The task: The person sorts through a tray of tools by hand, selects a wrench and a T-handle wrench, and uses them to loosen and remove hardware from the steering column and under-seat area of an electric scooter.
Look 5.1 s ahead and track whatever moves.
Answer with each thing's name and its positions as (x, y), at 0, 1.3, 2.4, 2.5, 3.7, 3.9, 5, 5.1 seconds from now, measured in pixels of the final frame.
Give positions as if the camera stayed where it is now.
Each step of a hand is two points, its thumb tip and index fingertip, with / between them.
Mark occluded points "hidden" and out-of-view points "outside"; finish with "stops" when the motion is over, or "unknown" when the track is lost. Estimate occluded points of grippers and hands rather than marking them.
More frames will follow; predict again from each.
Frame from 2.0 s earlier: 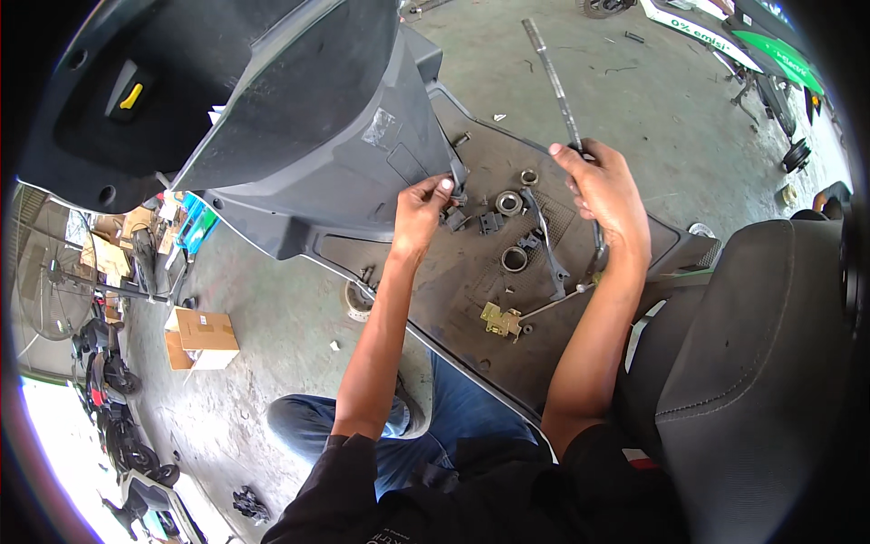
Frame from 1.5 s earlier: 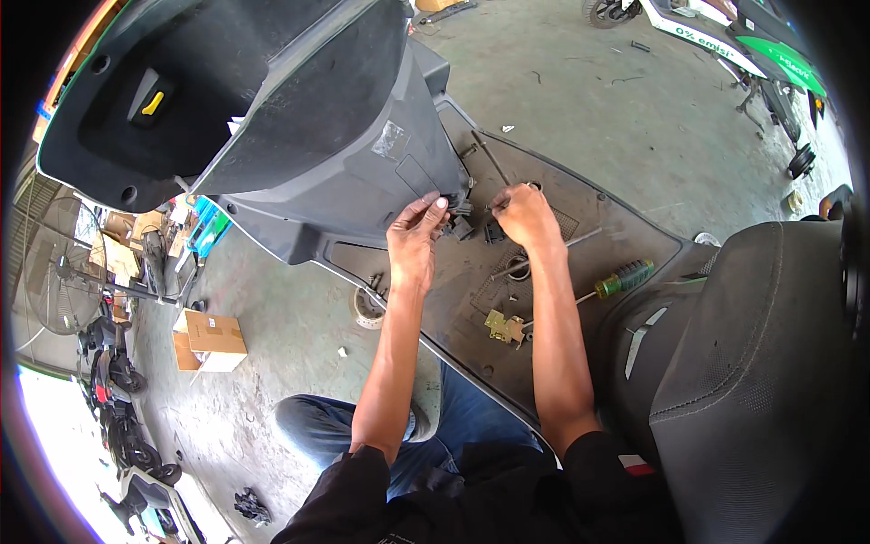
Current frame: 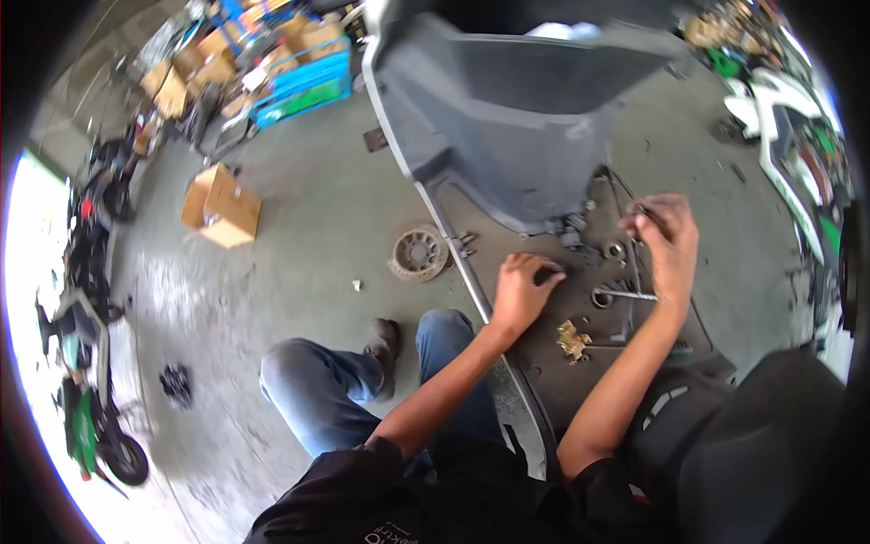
small black plastic hook: (647, 215) (586, 286) (442, 270) (443, 270) (596, 202) (677, 263) (685, 19) (683, 16)
left hand: (562, 280)/(555, 267) (464, 258)/(475, 247) (430, 275)/(425, 267) (429, 275)/(423, 267) (591, 243)/(577, 182) (663, 297)/(662, 284) (704, 35)/(684, 6) (702, 34)/(682, 5)
right hand: (641, 216)/(647, 207) (576, 294)/(589, 268) (452, 273)/(462, 270) (450, 275)/(460, 272) (611, 202)/(607, 158) (681, 247)/(701, 215) (677, 37)/(685, 34) (674, 34)/(680, 31)

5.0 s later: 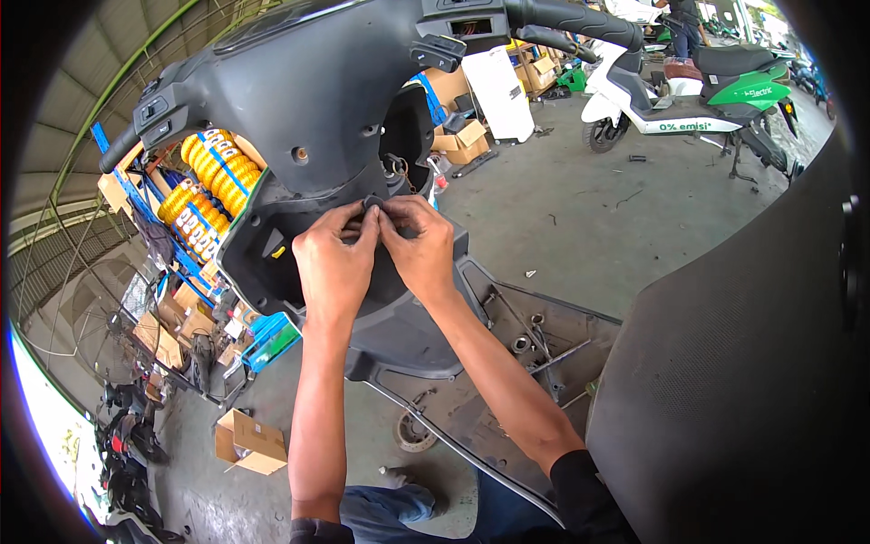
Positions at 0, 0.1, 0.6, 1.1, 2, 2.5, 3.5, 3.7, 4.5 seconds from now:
small black plastic hook: (371, 208) (371, 205) (369, 195) (370, 194) (373, 195) (374, 194) (375, 188) (370, 192) (372, 201)
left hand: (374, 215)/(362, 204) (376, 214)/(362, 203) (367, 204)/(352, 189) (369, 206)/(353, 190) (371, 206)/(355, 190) (373, 204)/(358, 202) stops
right hand: (383, 217)/(386, 208) (381, 217)/(384, 209) (382, 207)/(383, 211) (377, 212)/(382, 210) (383, 216)/(388, 206) (382, 212)/(387, 210) (385, 200)/(389, 200) (383, 206)/(382, 204) (516, 310)/(518, 303)

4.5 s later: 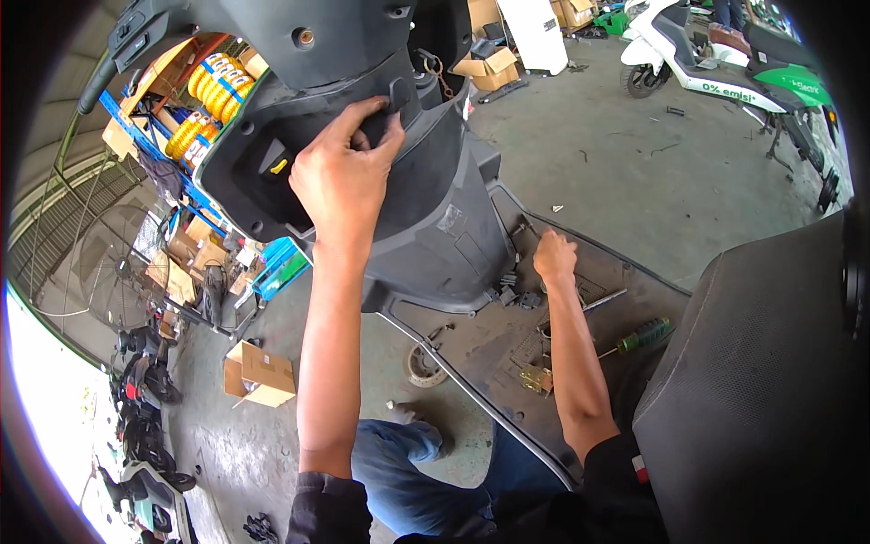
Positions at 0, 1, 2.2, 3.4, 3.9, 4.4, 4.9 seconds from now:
metal T-handle socket wrench: (563, 269) (529, 296) (490, 257) (525, 172) (532, 193) (501, 175) (532, 200)
small black plastic hook: (393, 105) (399, 101) (393, 108) (388, 95) (401, 94) (411, 94) (413, 94)
left hand: (395, 122)/(375, 106) (395, 124)/(379, 108) (389, 130)/(375, 114) (385, 121)/(365, 104) (398, 118)/(379, 98) (379, 105)/(404, 94) (377, 104)/(397, 93)
right hand: (543, 246)/(545, 239) (559, 259)/(542, 236) (474, 274)/(487, 260) (548, 167)/(535, 155) (529, 176)/(512, 164) (539, 188)/(517, 168) (577, 246)/(580, 223)

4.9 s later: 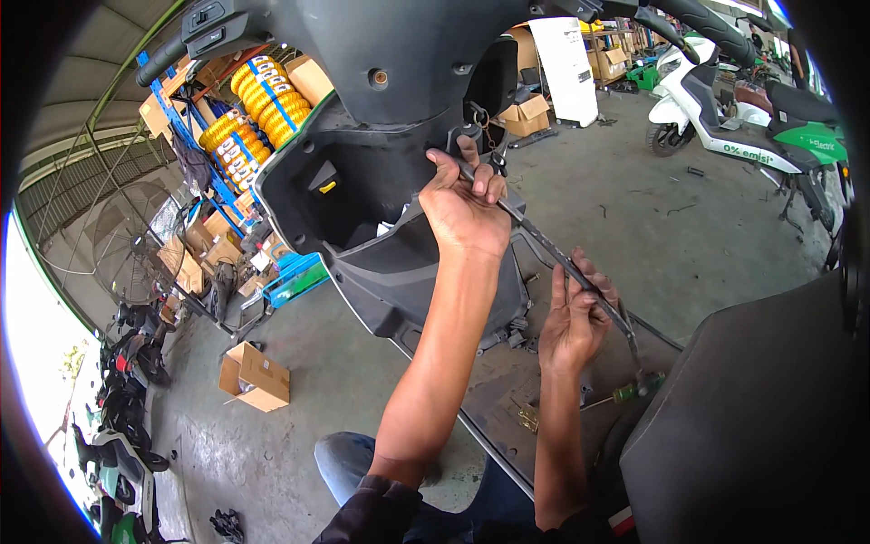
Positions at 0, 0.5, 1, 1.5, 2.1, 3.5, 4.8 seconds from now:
metal T-handle socket wrench: (556, 254) (543, 251) (544, 248) (547, 240) (548, 244) (542, 239) (570, 252)
left hand: (429, 146)/(448, 140) (427, 151)/(458, 139) (426, 150)/(457, 136) (436, 153)/(460, 149) (440, 151)/(452, 148) (438, 154)/(450, 143) (444, 161)/(455, 145)
right hand: (589, 298)/(594, 278) (596, 284)/(593, 281) (571, 299)/(576, 283) (594, 284)/(585, 263) (587, 278)/(584, 259) (591, 277)/(578, 257) (627, 285)/(611, 282)

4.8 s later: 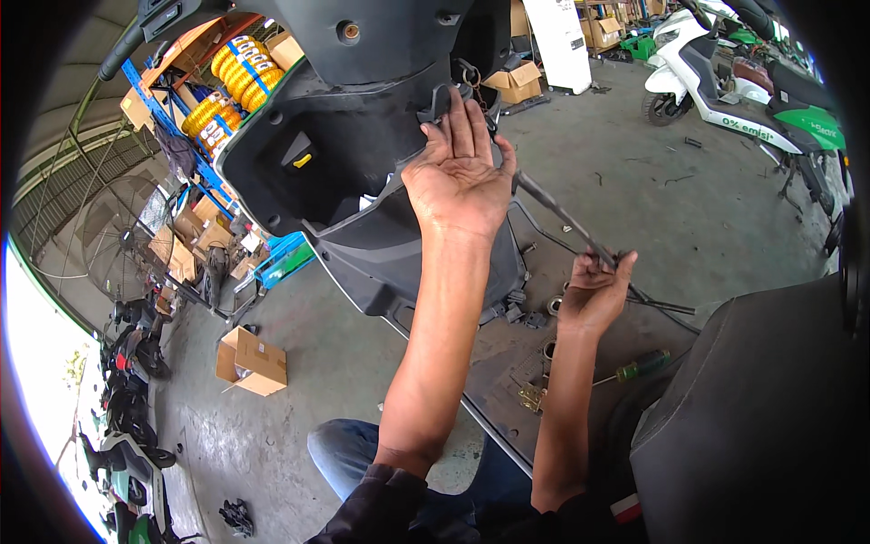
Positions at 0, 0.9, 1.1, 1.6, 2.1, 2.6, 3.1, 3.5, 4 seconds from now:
metal T-handle socket wrench: (571, 222) (536, 333) (558, 338) (603, 349) hidden hidden hidden hidden hidden
small black plastic hook: (442, 105) (437, 119) (494, 197) (521, 366) hidden hidden hidden hidden hidden
left hand: (430, 124)/(442, 106) (421, 121)/(436, 117) (471, 205)/(483, 219) (526, 364)/(525, 352) (568, 358)/(560, 367) (629, 333)/(644, 366) (631, 360)/(651, 393) (753, 225)/(747, 284) (840, 286)/(821, 315)
right hand: (632, 258)/(615, 254) (527, 309)/(533, 302) (546, 315)/(553, 309) (596, 342)/(609, 343) outside unknown

